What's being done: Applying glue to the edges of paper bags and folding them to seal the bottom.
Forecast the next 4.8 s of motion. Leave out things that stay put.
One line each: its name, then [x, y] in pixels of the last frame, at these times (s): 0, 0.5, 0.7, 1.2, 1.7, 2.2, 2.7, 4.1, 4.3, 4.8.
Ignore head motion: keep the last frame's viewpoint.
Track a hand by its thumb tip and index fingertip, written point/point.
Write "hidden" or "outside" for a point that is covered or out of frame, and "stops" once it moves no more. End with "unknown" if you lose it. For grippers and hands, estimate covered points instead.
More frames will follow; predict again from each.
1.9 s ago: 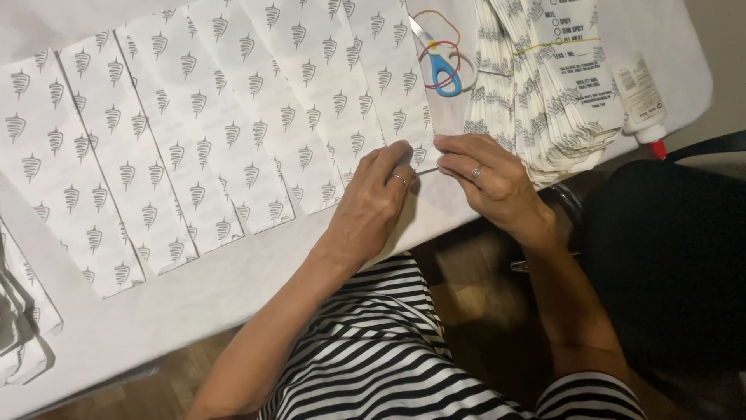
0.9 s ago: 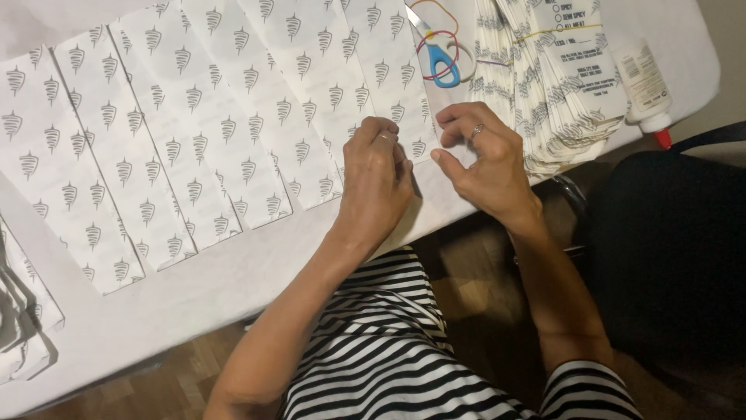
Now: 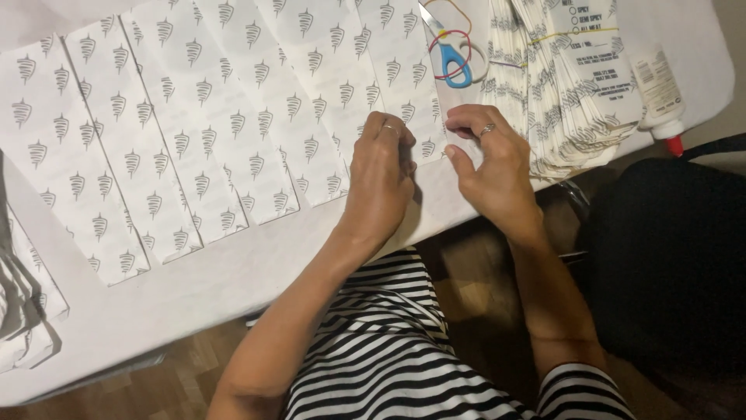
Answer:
left hand: [409, 162]/[410, 150] [409, 174]/[409, 156] [368, 189]/[367, 172] [362, 192]/[358, 190] [364, 185]/[356, 190] [359, 183]/[356, 188] [358, 185]/[355, 184] [304, 208]/[299, 192] [309, 206]/[304, 195] [309, 204]/[301, 200]
right hand: [443, 144]/[448, 125] [459, 136]/[453, 124] [403, 180]/[404, 161] [383, 181]/[387, 173] [385, 180]/[387, 176] [386, 167]/[394, 175] [367, 173]/[382, 153] [332, 200]/[328, 189] [328, 196]/[326, 187] [324, 196]/[324, 191]

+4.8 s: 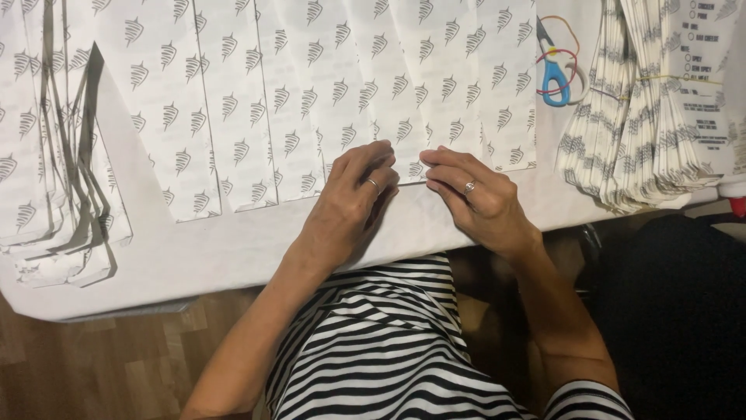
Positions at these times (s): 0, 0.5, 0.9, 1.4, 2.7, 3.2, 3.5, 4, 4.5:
left hand: [395, 186]/[391, 180] [400, 182]/[390, 186] [394, 176]/[391, 182] [390, 177]/[386, 175] [341, 188]/[339, 176] [339, 191]/[333, 186] [339, 191]/[329, 189] [337, 185]/[332, 190] [337, 180]/[332, 182]
right hand: [422, 180]/[422, 176] [423, 182]/[425, 181] [424, 172]/[428, 178] [410, 171]/[419, 161] [388, 179]/[386, 169] [360, 188]/[363, 183] [362, 187]/[364, 184] [364, 176]/[371, 181] [360, 175]/[364, 173]

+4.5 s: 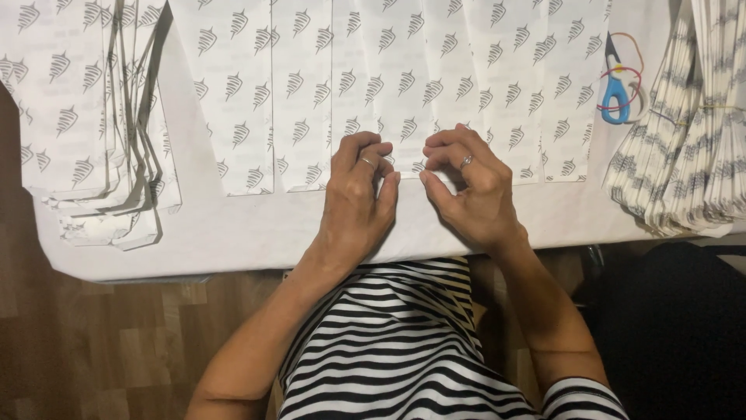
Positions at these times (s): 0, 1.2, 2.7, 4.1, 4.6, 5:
white patterned paper bag: [404, 82] [400, 78] [396, 68] stops
white patterned paper bag: [354, 87] [354, 87] [344, 71] [345, 74] [343, 69] [340, 66]
left hand: [393, 172]/[389, 173] [388, 167]/[392, 162] [338, 180]/[330, 177] [331, 170]/[321, 157] [333, 165]/[322, 147] [329, 162]/[323, 148]
right hand: [421, 169]/[427, 167] [422, 168]/[422, 160] [362, 171]/[367, 170] [365, 159]/[366, 152] [360, 161]/[364, 152] [369, 158]/[358, 153]

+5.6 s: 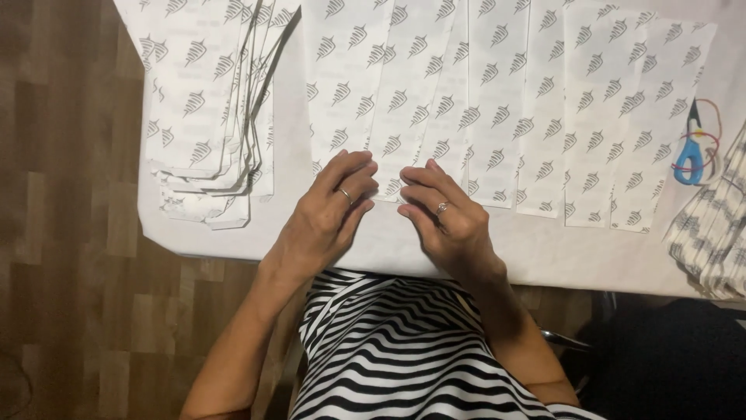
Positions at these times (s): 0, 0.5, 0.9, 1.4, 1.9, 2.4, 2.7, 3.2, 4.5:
left hand: [375, 199]/[376, 184] [377, 197]/[368, 192] [378, 197]/[367, 194] [375, 195]/[367, 196] [372, 186]/[366, 193] [373, 186]/[366, 185] [363, 186]/[363, 176] [371, 181]/[363, 167] [314, 195]/[310, 182]
right hand: [395, 206]/[400, 192] [394, 206]/[403, 194] [398, 200]/[401, 198] [400, 196]/[403, 199] [399, 190]/[405, 199] [397, 189]/[404, 192] [396, 185]/[402, 178] [403, 191]/[402, 180] [338, 202]/[345, 194]

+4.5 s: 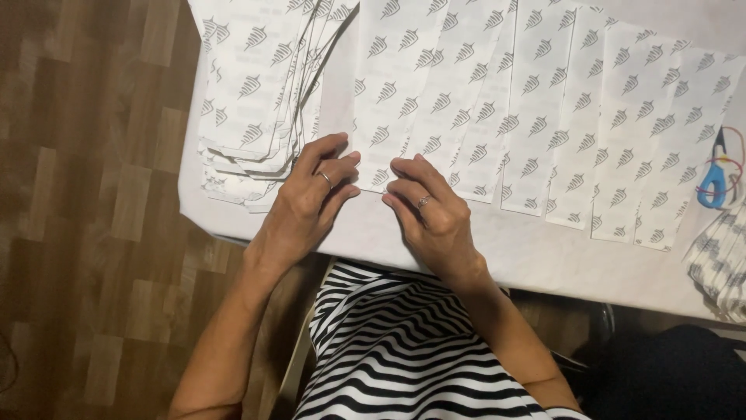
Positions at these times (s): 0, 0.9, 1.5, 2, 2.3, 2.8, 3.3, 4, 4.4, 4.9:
white patterned paper bag: [390, 91] [390, 93] [389, 92] [389, 92] [388, 94] [389, 90] [390, 89] [397, 76] stops
left hand: [357, 186]/[355, 173] [357, 184]/[354, 185] [359, 174]/[349, 182] [355, 175]/[350, 167] [349, 173]/[346, 163] [348, 166]/[344, 152] [377, 174]/[350, 147] [359, 169]/[355, 152] [512, 209]/[507, 187] [564, 214]/[567, 186]
right hand: [381, 195]/[387, 188] [385, 191]/[389, 191] [386, 180]/[392, 189] [387, 180]/[391, 180] [389, 179]/[393, 175] [389, 177]/[393, 173] [389, 179]/[393, 175] [409, 192]/[410, 175] [602, 230]/[617, 223] [585, 218]/[601, 213]

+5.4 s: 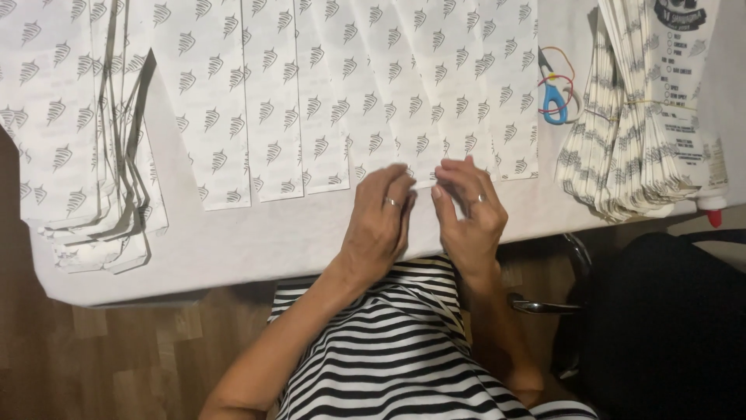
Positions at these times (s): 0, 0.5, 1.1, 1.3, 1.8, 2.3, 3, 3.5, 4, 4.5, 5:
white patterned paper bag: [511, 82] [511, 82] [511, 82] [511, 82] [511, 82] [511, 82] [511, 82] [442, 86] [381, 87] hidden hidden
white patterned paper bag: [462, 85] [462, 85] [462, 85] [462, 85] [462, 85] [462, 85] [462, 85] [403, 89] hidden hidden hidden
white patterned paper bag: [322, 93] [322, 93] [322, 93] [322, 93] [322, 93] [322, 93] [322, 93] [281, 93] hidden hidden hidden
white patterned paper bag: [272, 98] [272, 98] [272, 98] [272, 98] [272, 98] [272, 98] [272, 98] [250, 96] hidden hidden hidden
white patterned paper bag: [209, 103] [209, 103] [209, 103] [209, 103] [209, 103] [209, 103] [209, 103] [215, 99] [282, 93] [337, 90] [334, 94]
left hand: [416, 194]/[415, 179] [405, 257]/[407, 249] [377, 269]/[377, 262] [370, 260]/[373, 253] [379, 255]/[366, 257] [361, 265]/[367, 252] [300, 200]/[273, 211] [265, 141]/[224, 107] [299, 109]/[254, 83] [330, 103]/[299, 90] [325, 119]/[291, 99]
right hand: [433, 181]/[437, 170] [434, 258]/[422, 251] [463, 241]/[468, 235] [486, 241]/[493, 239] [497, 230]/[504, 228] [461, 247]/[465, 238] [528, 153]/[541, 140] [425, 145]/[464, 114] [371, 139]/[406, 93] [343, 133]/[377, 79] [342, 132]/[357, 83]

